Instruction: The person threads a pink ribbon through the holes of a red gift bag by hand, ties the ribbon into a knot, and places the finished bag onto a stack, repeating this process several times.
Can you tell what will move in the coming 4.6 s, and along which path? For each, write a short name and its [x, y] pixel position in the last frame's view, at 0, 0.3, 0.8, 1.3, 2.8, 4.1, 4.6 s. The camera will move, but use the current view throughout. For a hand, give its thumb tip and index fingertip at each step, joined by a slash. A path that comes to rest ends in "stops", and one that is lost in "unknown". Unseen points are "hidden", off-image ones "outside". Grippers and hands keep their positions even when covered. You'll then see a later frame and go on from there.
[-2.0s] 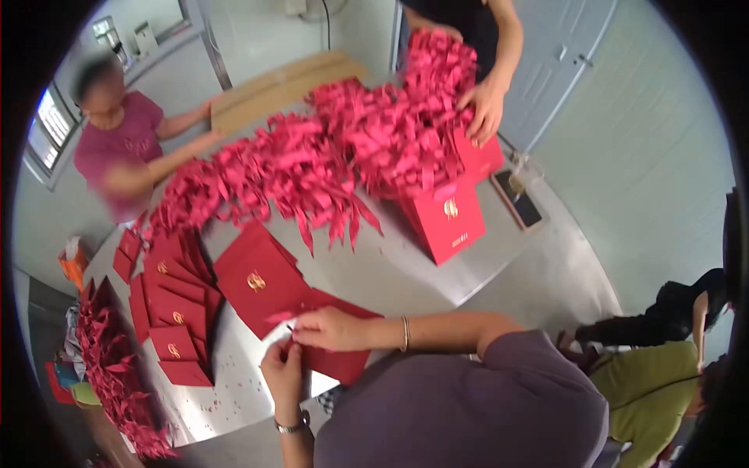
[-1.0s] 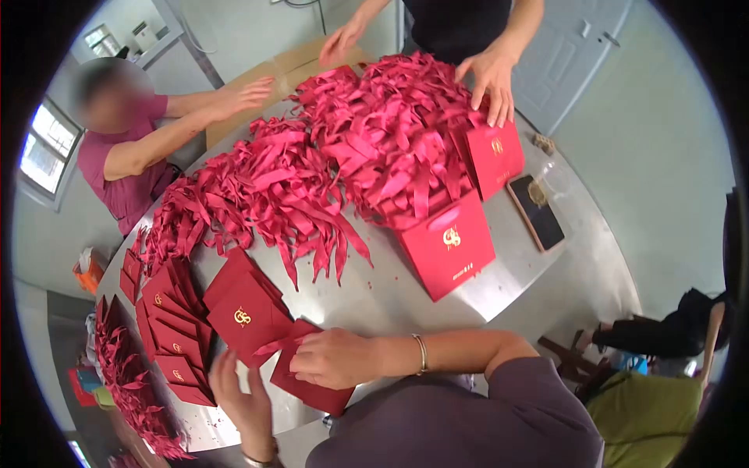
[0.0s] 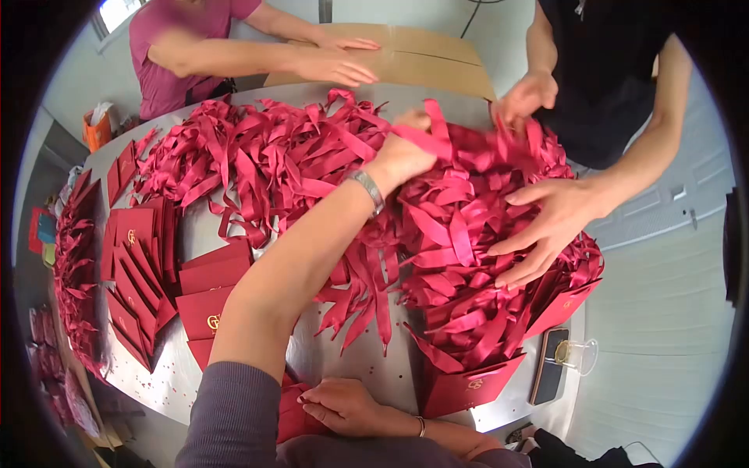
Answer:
red gift bag with gold logo: [297, 415] [291, 415] [283, 411] [284, 407] [282, 426] [254, 437] [249, 441]
pink ribbon: [267, 374] [267, 374] [267, 374] [267, 374] [267, 374] [244, 378] [241, 384]
bunch of red bags with ribbons: [466, 147] [460, 163] [461, 160] [458, 132] [439, 134] stops
left hand: [445, 143]/[440, 128] [434, 165]/[433, 151] [433, 159]/[434, 146] [443, 112]/[442, 113] [253, 412]/[235, 394] [229, 418]/[228, 409] [226, 421]/[227, 416]
right hand: [304, 407]/[303, 397] [302, 407]/[302, 397] [303, 405]/[303, 397] [307, 406]/[307, 398] [303, 422]/[297, 411] [246, 431]/[250, 425] [234, 427]/[241, 425]

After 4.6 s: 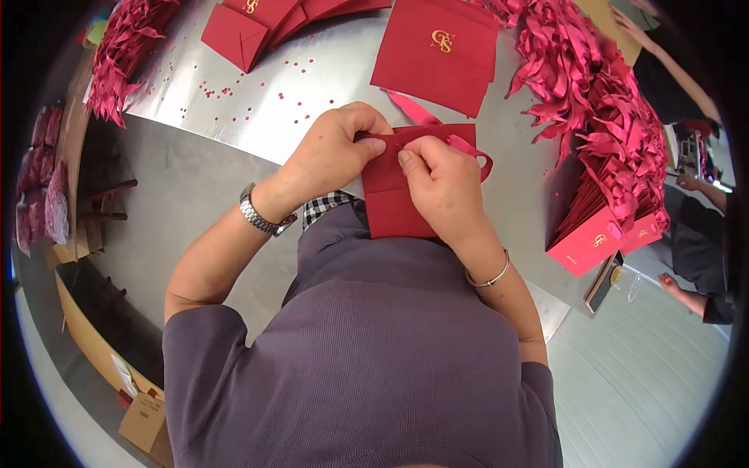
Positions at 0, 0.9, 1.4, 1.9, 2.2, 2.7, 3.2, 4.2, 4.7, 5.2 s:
red gift bag with gold logo: [400, 187] [432, 181] [452, 196] [441, 190] [453, 180] [441, 180] [450, 179] [432, 144] [421, 159] [414, 168]
pink ribbon: [419, 115] [470, 126] [483, 139] [444, 131] [475, 127] [466, 124] [463, 62] stops
pink ribbon: hidden hidden hidden hidden hidden hidden hidden [533, 83] [519, 106] [509, 105]
left hand: [378, 146]/[384, 140] [385, 143]/[396, 133] [407, 152]/[411, 152] [355, 72]/[366, 73] [396, 73]/[426, 54] [431, 69]/[437, 66] [410, 142]/[411, 126] [397, 111]/[406, 90] [416, 123]/[416, 101] [415, 129]/[426, 120]
right hand: [402, 153]/[407, 156] [398, 139]/[417, 136] [403, 159]/[428, 150] [427, 175]/[444, 160] [458, 203]/[494, 163] [451, 211]/[479, 174] [451, 210]/[485, 171] [519, 98]/[519, 84] [454, 141]/[461, 136] [447, 129]/[449, 122]

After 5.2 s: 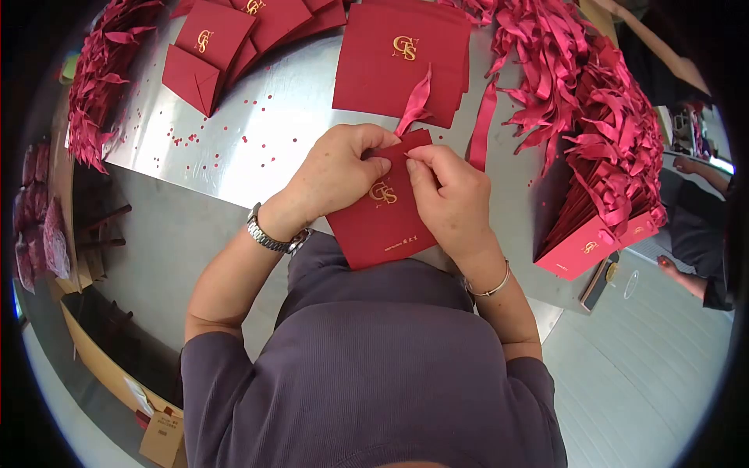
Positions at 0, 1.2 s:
red gift bag with gold logo: [384, 205] [415, 203]
pink ribbon: [482, 126] [505, 165]
left hand: [383, 162]/[394, 148] [424, 153]/[429, 133]
right hand: [415, 161]/[417, 153] [444, 189]/[447, 183]

